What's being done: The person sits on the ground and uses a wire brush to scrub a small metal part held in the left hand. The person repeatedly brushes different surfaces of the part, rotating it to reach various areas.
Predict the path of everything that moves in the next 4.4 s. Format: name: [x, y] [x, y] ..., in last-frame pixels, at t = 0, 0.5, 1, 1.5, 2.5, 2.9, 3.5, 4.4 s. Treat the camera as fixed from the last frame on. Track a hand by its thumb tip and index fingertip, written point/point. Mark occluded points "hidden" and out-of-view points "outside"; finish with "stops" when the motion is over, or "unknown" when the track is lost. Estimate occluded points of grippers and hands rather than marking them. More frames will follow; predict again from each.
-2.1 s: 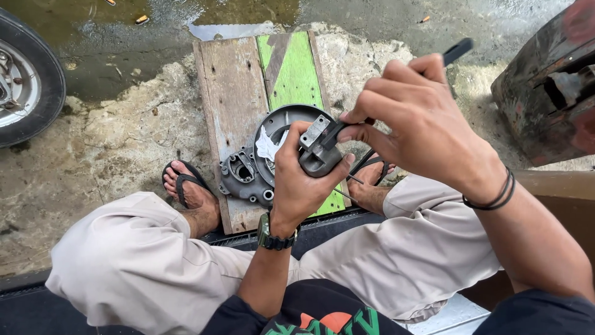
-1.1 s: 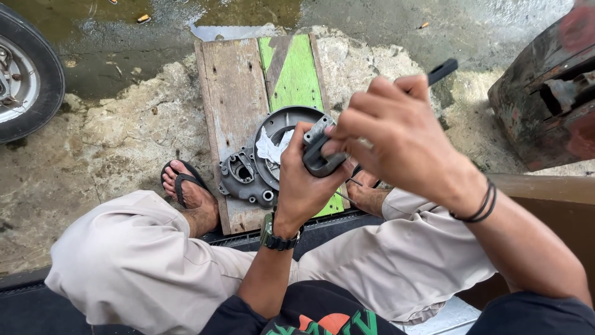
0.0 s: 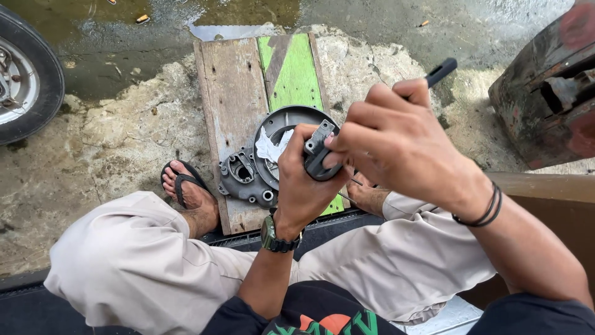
black wire brush: [383, 114] [429, 71] [388, 113] [400, 99] [403, 96] [384, 128] [389, 116] [409, 103]
right hand: [337, 134]/[345, 147] [359, 92]/[383, 94] [333, 136]/[349, 137] [345, 124]/[359, 126] [345, 125]/[369, 119] [343, 151]/[348, 153] [342, 145]/[351, 142] [349, 129]/[368, 129]

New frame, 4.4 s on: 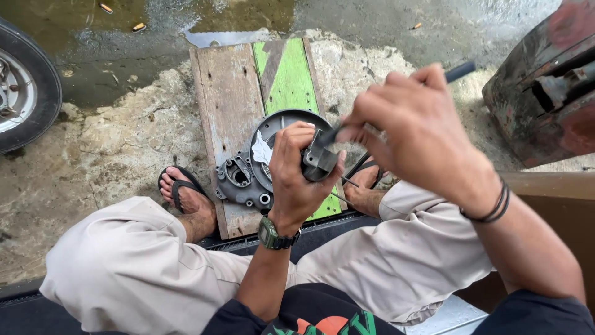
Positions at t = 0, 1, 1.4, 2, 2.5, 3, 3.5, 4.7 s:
black wire brush: [396, 102] [396, 101] [369, 133] [390, 116] [390, 116] [385, 125] [381, 127] [380, 152]
right hand: [339, 129]/[357, 129] [340, 126]/[364, 122] [322, 157]/[341, 155] [346, 139]/[348, 144] [343, 136]/[343, 147] [325, 154]/[349, 148] [333, 151]/[341, 150] [323, 163]/[348, 164]

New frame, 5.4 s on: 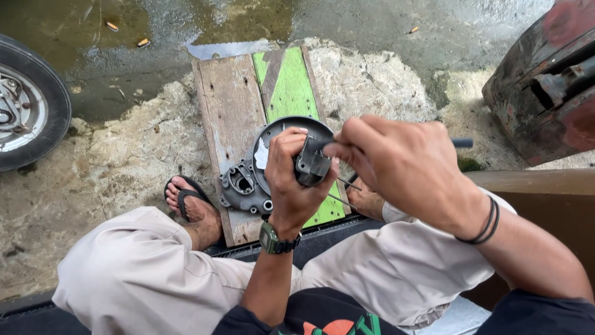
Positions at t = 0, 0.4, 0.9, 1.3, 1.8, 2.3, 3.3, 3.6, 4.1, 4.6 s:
black wire brush: [390, 146] [381, 157] [379, 161] [379, 161] [390, 150] [391, 149] [388, 144] [375, 155] [380, 155] [384, 146]
right hand: [328, 152]/[354, 147] [322, 169]/[339, 166] [318, 173]/[336, 172] [321, 170]/[335, 168] [328, 153]/[354, 151] [327, 152]/[358, 147] [328, 147]/[350, 143] [317, 163]/[341, 154] [321, 162]/[338, 161] [333, 150]/[348, 149]

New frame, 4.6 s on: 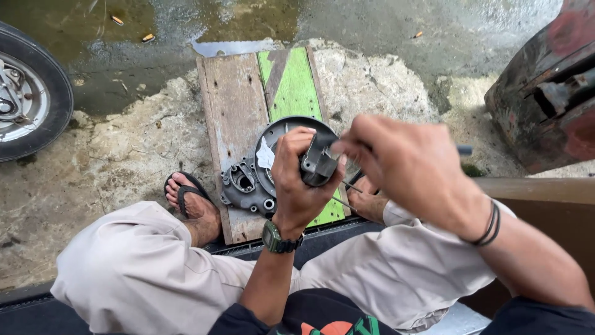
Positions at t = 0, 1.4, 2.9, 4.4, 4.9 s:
black wire brush: [392, 147] [395, 150] [371, 128] [387, 99] [389, 99]
left hand: [341, 160]/[315, 142] [340, 160]/[315, 145] [346, 168]/[325, 155] [347, 165]/[324, 152] [346, 165]/[322, 149]
right hand: [341, 149]/[355, 149] [338, 154]/[363, 152] [337, 139]/[334, 138] [357, 110]/[352, 109] [348, 113]/[345, 112]

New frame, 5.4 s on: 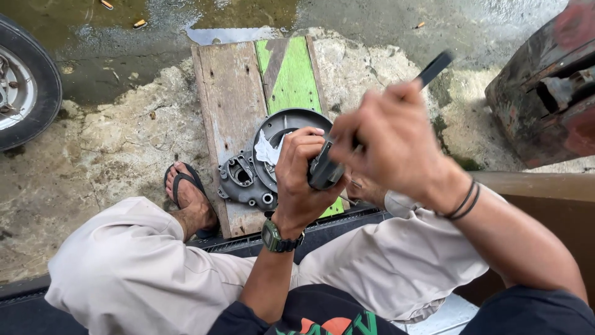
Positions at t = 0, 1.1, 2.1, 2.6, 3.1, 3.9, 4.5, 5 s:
black wire brush: [383, 116] [387, 120] [389, 122] [402, 108] [395, 111] [388, 120] [400, 106] [392, 115]
right hand: [338, 133]/[336, 140] [343, 126]/[345, 124] [349, 128]/[345, 125] [363, 108]/[361, 109] [354, 114]/[351, 111] [333, 136]/[337, 140] [365, 108]/[357, 108] [342, 131]/[348, 124]

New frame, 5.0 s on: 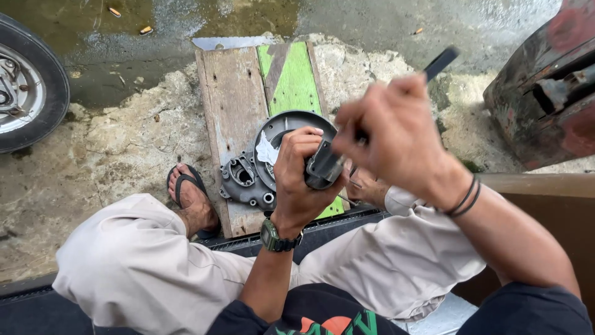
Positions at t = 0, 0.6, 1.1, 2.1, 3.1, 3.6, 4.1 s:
black wire brush: [386, 109] [391, 103] [376, 116] [379, 121] [385, 109] [375, 127] [369, 134]
right hand: [339, 125]/[344, 118] [356, 111]/[349, 108] [329, 133]/[332, 125] [337, 137]/[335, 142] [342, 125]/[343, 117] [335, 143]/[333, 148] [327, 148]/[333, 150]

